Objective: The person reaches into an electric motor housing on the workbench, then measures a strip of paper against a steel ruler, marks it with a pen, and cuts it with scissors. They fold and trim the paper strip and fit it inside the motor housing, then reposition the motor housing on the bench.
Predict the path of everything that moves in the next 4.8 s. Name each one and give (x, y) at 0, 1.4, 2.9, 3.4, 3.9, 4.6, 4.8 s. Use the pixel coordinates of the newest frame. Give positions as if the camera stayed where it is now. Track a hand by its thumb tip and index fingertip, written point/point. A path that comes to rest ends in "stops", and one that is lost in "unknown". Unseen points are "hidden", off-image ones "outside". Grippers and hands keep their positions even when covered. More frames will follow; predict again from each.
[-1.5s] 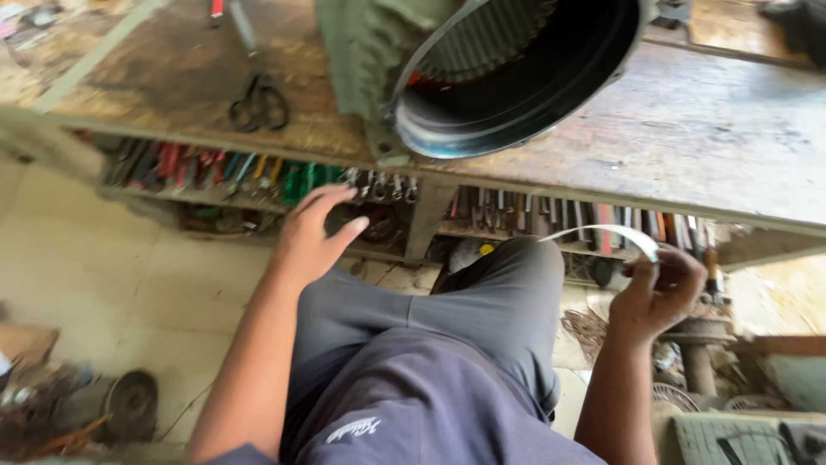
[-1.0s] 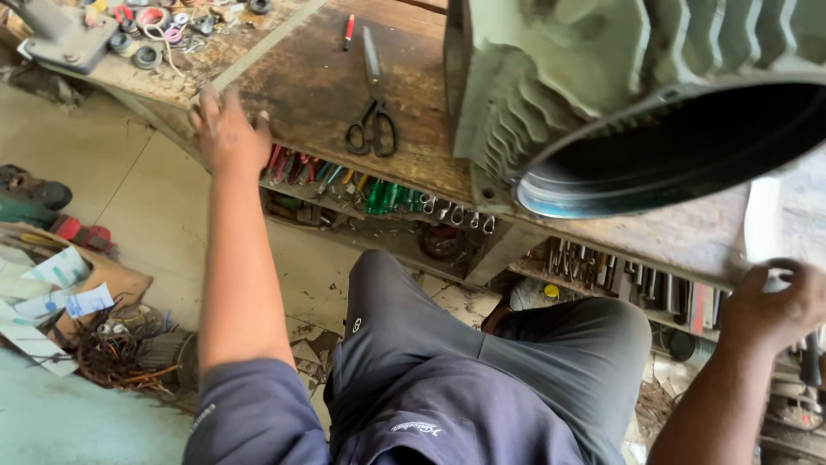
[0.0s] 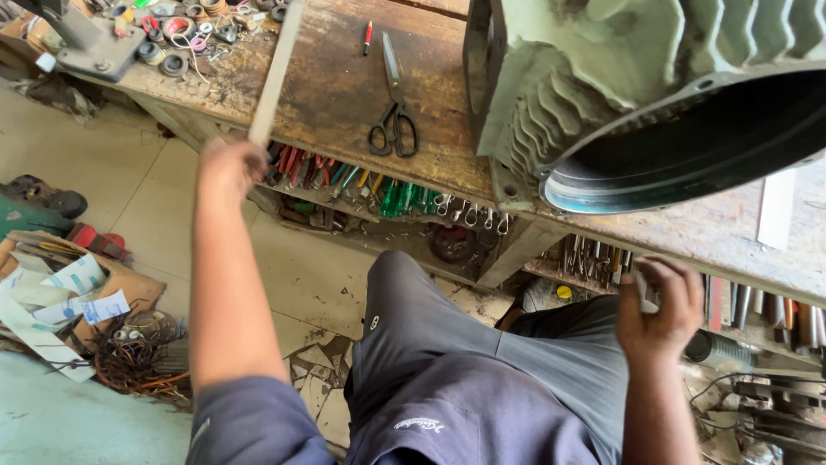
steel ruler: (276, 75) (707, 157) hidden hidden hidden hidden hidden
left hand: (260, 139)/(254, 136) (560, 222)/(587, 181) (560, 241)/(579, 181) (567, 223)/(567, 201) (559, 233)/(558, 214) (549, 242)/(547, 225) (548, 243)/(545, 227)
right hand: (633, 270)/(641, 264) (617, 271)/(628, 216) (603, 248)/(624, 207) (599, 248)/(610, 211) (597, 244)/(598, 232) (588, 254)/(585, 254) (589, 255)/(586, 254)

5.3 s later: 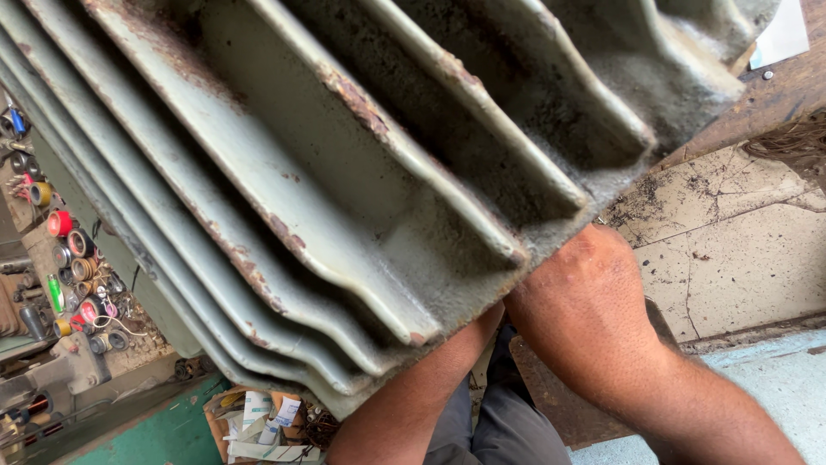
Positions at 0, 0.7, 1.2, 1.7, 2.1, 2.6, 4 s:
left hand: (492, 237)/(479, 216) (489, 236)/(478, 217) (491, 229)/(480, 212) (485, 226)/(475, 209) (478, 230)/(469, 198) (483, 202)/(464, 139) (237, 290)/(248, 285)
right hand: (526, 267)/(523, 265) (515, 263)/(509, 255) (513, 262)/(505, 244) (518, 253)/(514, 239) (516, 238)/(505, 193) (504, 206)/(493, 161) (624, 231)/(657, 217)

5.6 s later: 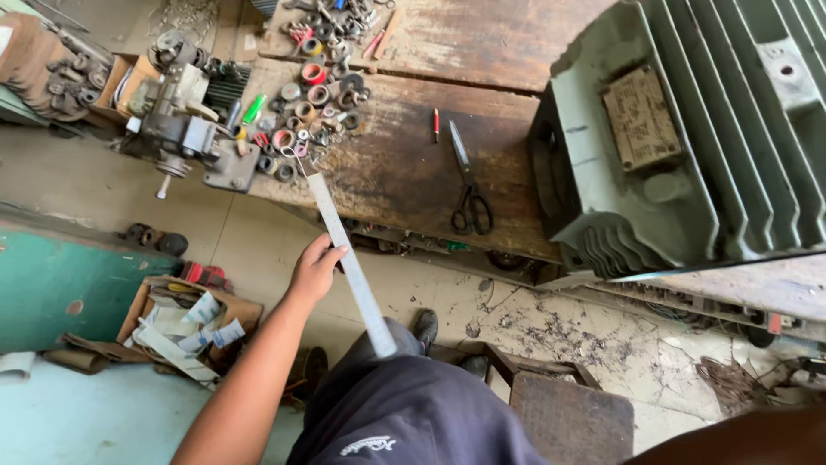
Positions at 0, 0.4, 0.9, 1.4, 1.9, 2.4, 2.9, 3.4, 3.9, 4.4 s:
steel ruler: (351, 265) (370, 231) (390, 215) (414, 211) stops
white paper strip: hidden (408, 166) (375, 152) (392, 167) (393, 181) stops
left hand: (344, 248)/(346, 248) (356, 216)/(361, 220) (385, 209)/(390, 215) (386, 202)/(393, 168) (380, 230)/(382, 192) (373, 230)/(381, 188) stops
right hand: (774, 361)/(812, 360) (440, 197)/(437, 176) (393, 201)/(401, 181) (410, 238)/(419, 207) (414, 227)/(407, 205) (418, 237)/(410, 207) (421, 232)/(423, 211) (420, 225)/(418, 206) stops

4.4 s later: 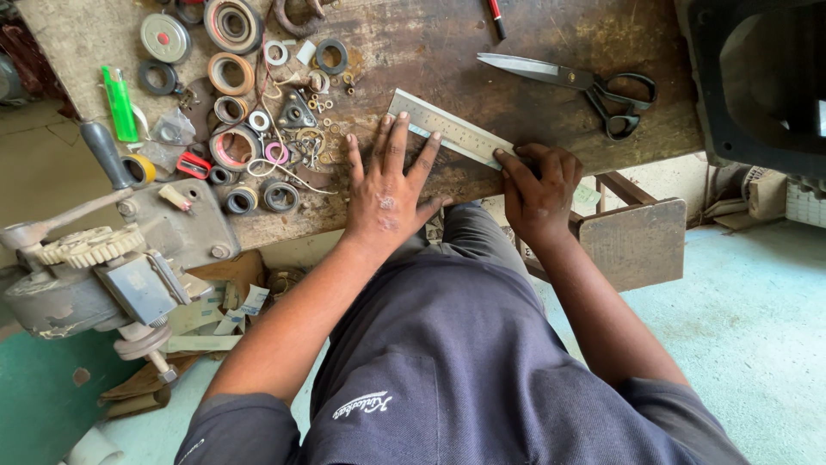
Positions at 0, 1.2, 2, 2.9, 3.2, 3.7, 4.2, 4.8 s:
red pen: (496, 14) (496, 14) (496, 14) (496, 14) outside (562, 148) (532, 162) (523, 155)
right hand: (509, 173)/(499, 154) (510, 170)/(515, 148) (511, 167)/(515, 147) (540, 108)/(552, 95) outside (532, 142)/(526, 126) (515, 154)/(523, 144) (509, 148)/(514, 144)

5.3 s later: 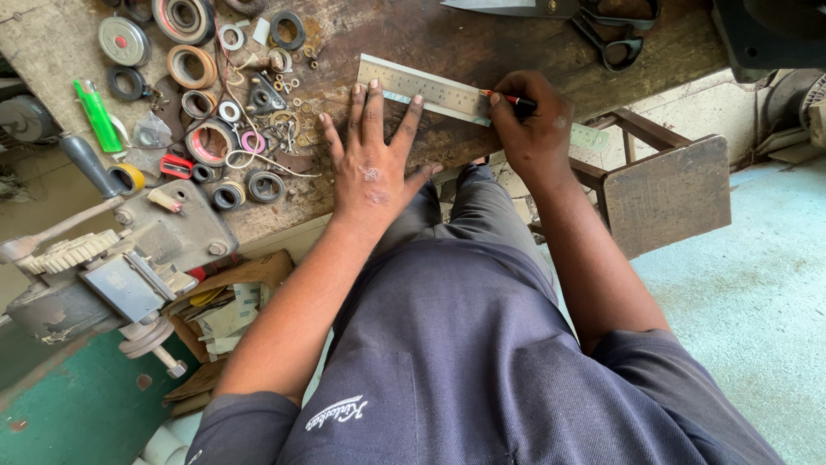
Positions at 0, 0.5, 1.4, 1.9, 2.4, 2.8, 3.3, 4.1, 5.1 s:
steel ruler: (478, 106) (479, 106) (477, 103) (476, 102) (467, 127) (467, 129) (461, 133) stops
red pen: (510, 98) (511, 100) (496, 88) (494, 82) (484, 110) (485, 114) (481, 118) (477, 116) (490, 115)
left hand: (439, 169)/(417, 95) (439, 168)/(417, 94) (410, 139)/(399, 88) (402, 117)/(393, 63) (379, 98)/(375, 22) (370, 111)/(375, 46) (370, 110)/(371, 58) (369, 105)/(370, 88) (372, 109)/(370, 92)
right hand: (498, 96)/(501, 91) (499, 93)/(503, 87) (486, 123)/(489, 96) (486, 120)/(489, 91) (483, 136)/(481, 116) (481, 140)/(480, 121) (476, 147)/(476, 127) (475, 146)/(473, 127) (474, 148)/(482, 122)

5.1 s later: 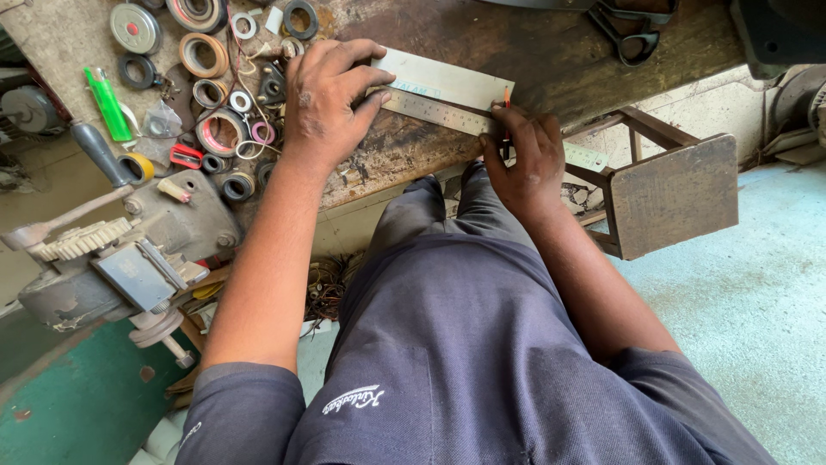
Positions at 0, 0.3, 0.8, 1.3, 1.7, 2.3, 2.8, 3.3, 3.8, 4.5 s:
red pen: (507, 102) (507, 100) (507, 97) (507, 95) (509, 100) (525, 118) (517, 116) stops
right hand: (489, 138)/(499, 110) (489, 135)/(498, 110) (489, 134)/(498, 105) (493, 129)/(499, 104) (493, 129)/(501, 105) (513, 114)/(515, 105) (506, 115)/(507, 108) (506, 113)/(507, 106) (505, 112)/(505, 107) (506, 106)/(505, 101)

